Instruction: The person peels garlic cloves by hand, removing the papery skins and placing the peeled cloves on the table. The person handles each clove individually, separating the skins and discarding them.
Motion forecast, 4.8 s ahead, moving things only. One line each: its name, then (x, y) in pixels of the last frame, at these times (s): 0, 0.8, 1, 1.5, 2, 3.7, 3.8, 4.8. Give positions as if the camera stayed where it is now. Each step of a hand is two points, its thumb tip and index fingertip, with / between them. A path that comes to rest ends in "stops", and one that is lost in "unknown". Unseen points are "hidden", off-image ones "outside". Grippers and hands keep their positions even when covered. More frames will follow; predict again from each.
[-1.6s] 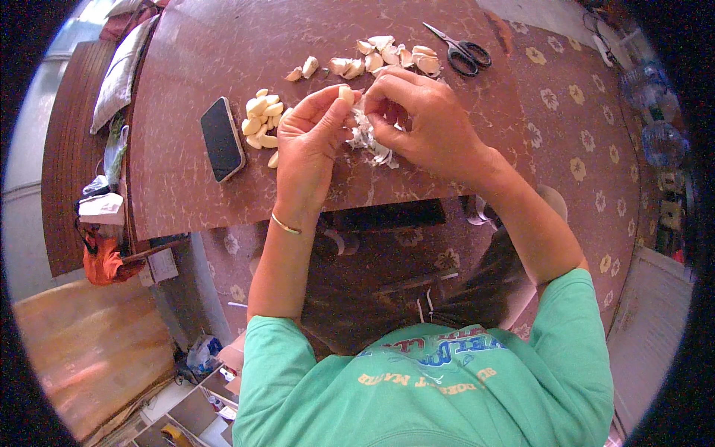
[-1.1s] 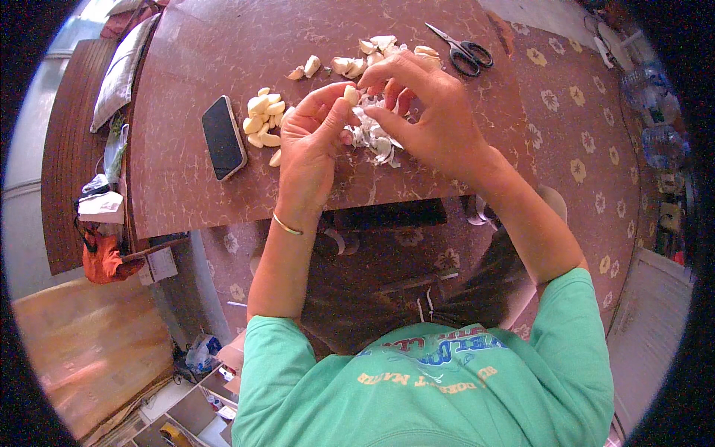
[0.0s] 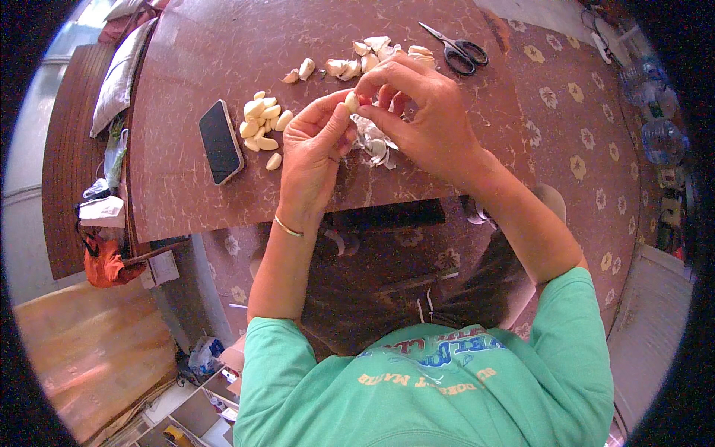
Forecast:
left hand: (344, 104)/(353, 90) (341, 106)/(351, 92) (338, 107)/(349, 92) (333, 104)/(342, 98) (335, 104)/(340, 108) (345, 99)/(349, 95) (349, 103)/(351, 91) (343, 96)/(343, 74)

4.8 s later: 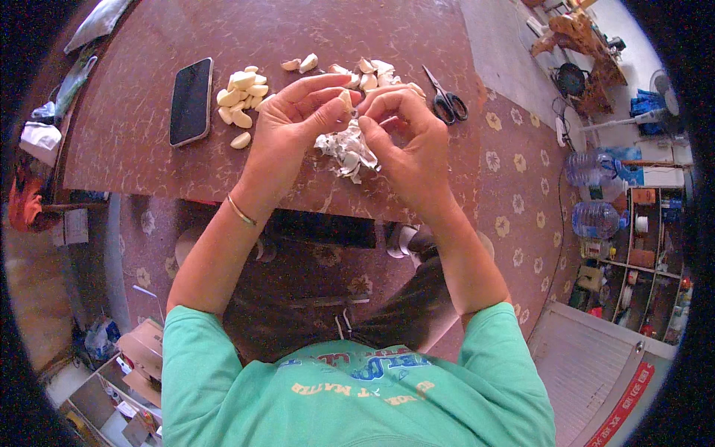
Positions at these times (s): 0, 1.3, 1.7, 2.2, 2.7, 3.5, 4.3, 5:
left hand: (345, 102)/(349, 82) (330, 99)/(346, 85) (351, 112)/(345, 78) (351, 120)/(351, 98) (351, 118)/(351, 100) (349, 114)/(349, 102) (332, 101)/(343, 95) (339, 107)/(342, 98)
right hand: (360, 117)/(367, 112) (362, 113)/(372, 109) (358, 115)/(369, 104) (361, 120)/(370, 107) (362, 120)/(371, 110) (364, 121)/(374, 116) (357, 118)/(366, 112) (384, 106)/(390, 109)

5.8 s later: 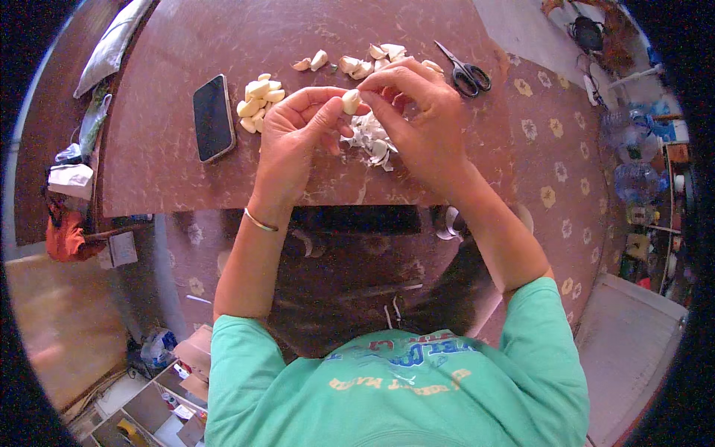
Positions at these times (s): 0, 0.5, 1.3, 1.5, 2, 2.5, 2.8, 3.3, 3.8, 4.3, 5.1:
small garlic clove: (352, 102) (353, 104) (284, 99) (269, 99) (234, 100) stops
large garlic clove: (394, 80) (394, 80) (394, 80) (394, 80) (394, 80) (389, 86) (385, 90) (368, 115) (362, 112) (362, 97) (329, 82)
left hand: (335, 97)/(348, 95) (340, 100)/(349, 96) (240, 77)/(234, 79) (274, 66)/(268, 72) (389, 73)/(388, 62) (396, 76)/(383, 63) (395, 99)/(385, 86) (370, 116)/(369, 98) (366, 121)/(363, 103) (362, 101)/(358, 87) (324, 80)/(329, 71)
right hand: (360, 96)/(367, 87) (368, 97)/(372, 88) (419, 92)/(421, 86) (436, 90)/(438, 88) (454, 87)/(452, 84) (450, 82)/(451, 78) (409, 100)/(409, 90) (387, 108)/(387, 102) (373, 115)/(378, 106) (378, 108)/(387, 99) (381, 104)/(386, 101)

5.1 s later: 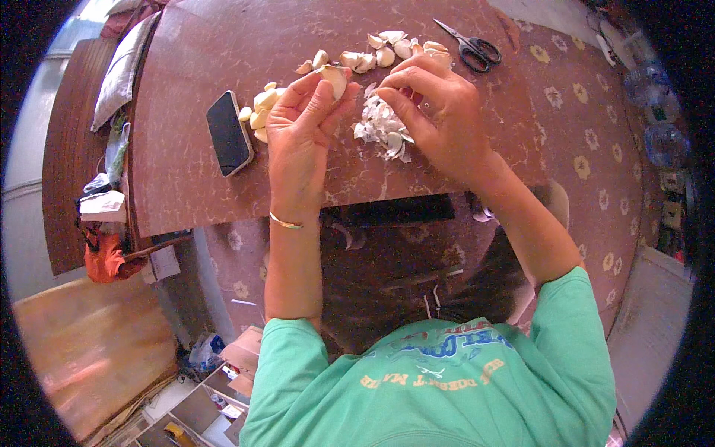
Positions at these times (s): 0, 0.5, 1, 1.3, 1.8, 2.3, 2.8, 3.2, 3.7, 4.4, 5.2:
large garlic clove: (333, 82) (362, 94) (378, 100) (368, 89) (377, 94) (355, 85) (364, 89) (380, 100) (390, 96) (378, 104) (382, 108)
left hand: (324, 82)/(329, 71) (371, 102)/(359, 80) (378, 103)/(369, 84) (371, 96)/(358, 78) (382, 103)/(366, 84) (359, 93)/(344, 79) (352, 88)/(358, 70) (375, 99)/(379, 83) (391, 106)/(387, 91) (367, 98)/(377, 95) (377, 101)/(376, 106)
right hand: (386, 96)/(390, 93) (378, 99)/(383, 93) (388, 91)/(396, 88) (382, 99)/(391, 94) (392, 85)/(400, 80) (387, 94)/(391, 87) (385, 89)/(388, 80) (392, 93)/(392, 82) (392, 86)/(395, 86) (395, 105)/(391, 87) (396, 110)/(397, 104)

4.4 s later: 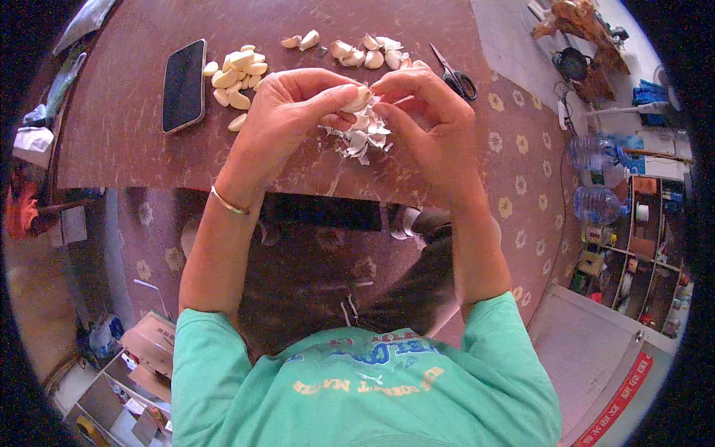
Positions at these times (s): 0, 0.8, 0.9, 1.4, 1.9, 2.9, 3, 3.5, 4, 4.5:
large garlic clove: (356, 99) (358, 105) (357, 105) (333, 70) (358, 88) (352, 80) (357, 82) (355, 77) (343, 75) (353, 85)
left hand: (352, 90)/(359, 91) (358, 96)/(353, 101) (357, 96)/(352, 101) (331, 64)/(331, 70) (347, 77)/(356, 79) (337, 72)/(347, 68) (345, 77)/(354, 72) (349, 78)/(352, 70) (322, 68)/(335, 61) (344, 82)/(356, 77)
right hand: (375, 105)/(380, 88) (374, 111)/(378, 106) (373, 109)/(379, 104) (359, 120)/(371, 115) (373, 99)/(376, 80) (368, 94)/(376, 88) (371, 92)/(377, 83) (365, 107)/(376, 99) (366, 102)/(373, 96) (363, 96)/(371, 84)

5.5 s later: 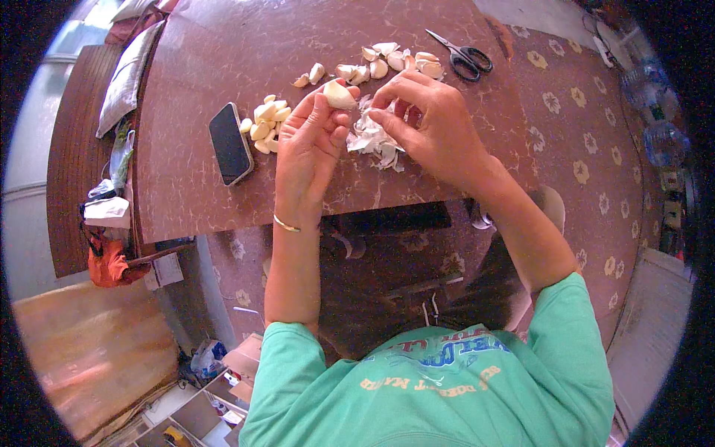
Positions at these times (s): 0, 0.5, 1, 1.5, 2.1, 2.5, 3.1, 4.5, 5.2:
large garlic clove: (338, 95) (353, 105) (341, 96) (350, 97) (358, 100) stops
left hand: (314, 97)/(334, 84) (329, 103)/(353, 93) (327, 93)/(336, 84) (333, 96)/(342, 76) (346, 102)/(350, 79) (347, 107)/(351, 84) (342, 104)/(352, 88) (331, 101)/(347, 89) (334, 99)/(352, 93)
right hand: (378, 113)/(385, 109) (371, 111)/(376, 109) (359, 145)/(367, 136) (375, 110)/(378, 98) (371, 109)/(380, 102) (367, 109)/(380, 103) (370, 110)/(378, 104) (372, 113)/(379, 105) (375, 121)/(384, 117)

